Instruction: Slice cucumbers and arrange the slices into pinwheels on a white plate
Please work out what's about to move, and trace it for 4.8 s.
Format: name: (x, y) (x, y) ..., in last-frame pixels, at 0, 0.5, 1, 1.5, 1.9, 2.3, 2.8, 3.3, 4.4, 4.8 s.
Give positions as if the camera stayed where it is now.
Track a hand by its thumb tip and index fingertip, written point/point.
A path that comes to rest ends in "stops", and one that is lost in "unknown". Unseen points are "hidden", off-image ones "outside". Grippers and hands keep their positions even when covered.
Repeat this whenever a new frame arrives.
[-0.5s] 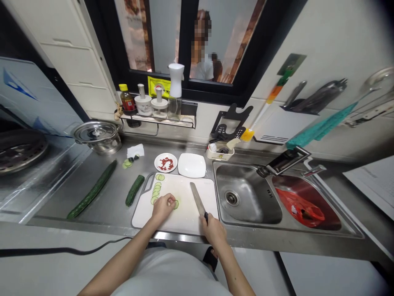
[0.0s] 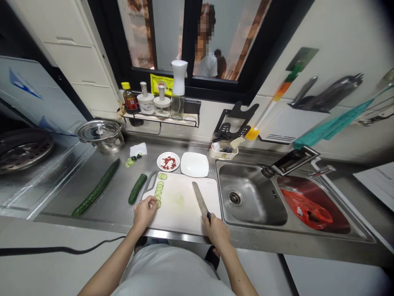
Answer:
black-handled kitchen knife: (201, 201) (201, 201) (201, 201) (201, 201) (201, 201) (200, 201) (193, 208) (194, 208) (193, 205) (193, 204)
thin cucumber slice: (164, 176) (164, 176) (164, 176) (165, 178) (176, 187) (180, 190) stops
left hand: (156, 202)/(156, 202) (155, 199)/(156, 194) (162, 179)/(161, 175) (162, 178)/(163, 177) (173, 186)/(173, 184) (176, 187)/(178, 186) stops
right hand: (206, 215)/(208, 220) (205, 214)/(208, 220) (205, 214)/(208, 219) (205, 214)/(207, 218) (205, 214)/(208, 218) (205, 213)/(207, 217) (199, 220)/(203, 224) (201, 220)/(204, 223) (200, 216)/(203, 218) (200, 216)/(202, 218)

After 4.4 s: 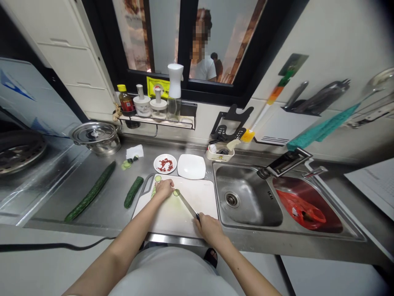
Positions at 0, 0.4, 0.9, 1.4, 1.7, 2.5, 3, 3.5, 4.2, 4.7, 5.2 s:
black-handled kitchen knife: (189, 207) (189, 207) (190, 207) (189, 207) (189, 207) (190, 209) (189, 208) (189, 204) (192, 209) (195, 212) (201, 205)
right hand: (196, 218)/(199, 220) (196, 218)/(199, 220) (197, 218)/(199, 220) (197, 219)/(199, 221) (197, 219)/(199, 221) (199, 222)/(201, 224) (197, 218)/(199, 220) (198, 215)/(201, 215) (201, 219)/(203, 220) (203, 224)/(206, 228) (205, 218)/(204, 225)

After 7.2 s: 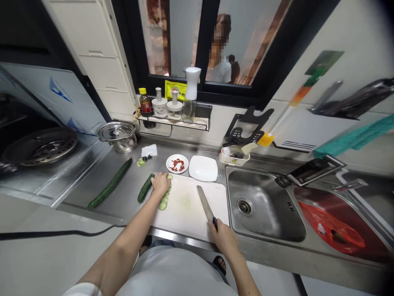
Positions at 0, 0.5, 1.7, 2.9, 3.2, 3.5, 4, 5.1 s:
black-handled kitchen knife: (206, 206) (206, 205) (200, 213) (199, 211) stops
thin cucumber slice: (170, 177) (172, 179) (186, 194) stops
left hand: (169, 178)/(168, 175) (170, 177)/(171, 176) (183, 190)/(182, 187) stops

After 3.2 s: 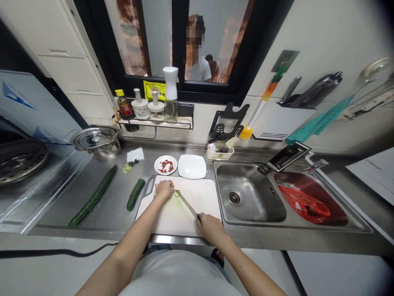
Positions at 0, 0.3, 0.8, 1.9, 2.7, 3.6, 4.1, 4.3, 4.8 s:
black-handled kitchen knife: (190, 207) (191, 209) (190, 209) (190, 209) (191, 208) (194, 210) (197, 211) (198, 208) (196, 208)
thin cucumber slice: (177, 193) (177, 193) (177, 193) (177, 193) (177, 193) (177, 193) (177, 193) (178, 193) (159, 207)
left hand: (174, 190)/(173, 188) (174, 190)/(172, 188) (174, 189)/(173, 188) (174, 190)/(173, 189) (174, 190)/(172, 189) (174, 189)/(173, 189) (176, 192)/(176, 191) (176, 192)/(176, 192) (158, 204)/(156, 206)
right hand: (198, 219)/(201, 221) (199, 220)/(201, 222) (199, 220)/(200, 222) (197, 219)/(199, 221) (199, 218)/(201, 220) (203, 221)/(204, 223) stops

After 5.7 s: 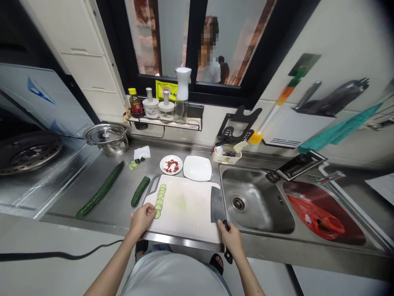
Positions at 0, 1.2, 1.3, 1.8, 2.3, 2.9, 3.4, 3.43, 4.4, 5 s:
square white plate: (198, 168) (198, 168) (198, 169) (201, 169) (197, 185) (188, 201) stops
left hand: (154, 210)/(154, 210) (186, 176)/(184, 177) (186, 176)/(186, 178) (187, 176)/(187, 179) (179, 191)/(177, 197) (171, 211)/(168, 214) (169, 214)/(167, 217) (169, 214)/(167, 217) (157, 211)/(154, 211) (156, 213)/(154, 215)
right hand: (220, 219)/(219, 224) (212, 178)/(214, 181) (210, 177)/(212, 181) (213, 177)/(213, 181) (212, 193)/(214, 201) (203, 212)/(206, 219) (202, 217)/(204, 222) (202, 217)/(204, 222) (205, 213)/(207, 218) (206, 213)/(205, 217)

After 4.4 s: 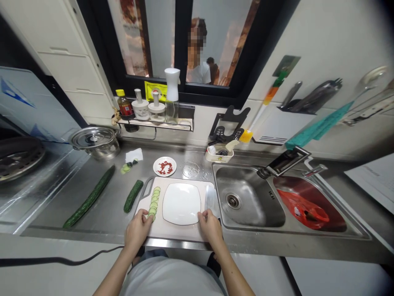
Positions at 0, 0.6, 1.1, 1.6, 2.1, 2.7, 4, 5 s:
thin cucumber slice: (151, 217) (151, 216) (177, 208) (179, 209) (179, 205) (179, 198) (180, 190) (180, 188)
left hand: (151, 215)/(148, 215) (151, 216)/(148, 219) (176, 204)/(174, 205) (180, 204)/(178, 204) (179, 200)/(179, 198) (181, 201)/(178, 192) (179, 193)/(180, 187) (180, 189)/(180, 185)
right hand: (200, 213)/(202, 217) (201, 213)/(200, 216) (183, 206)/(181, 202) (182, 203)/(180, 206) (183, 202)/(181, 206) (183, 202)/(182, 204) (184, 194)/(182, 195) (183, 194)/(182, 193)

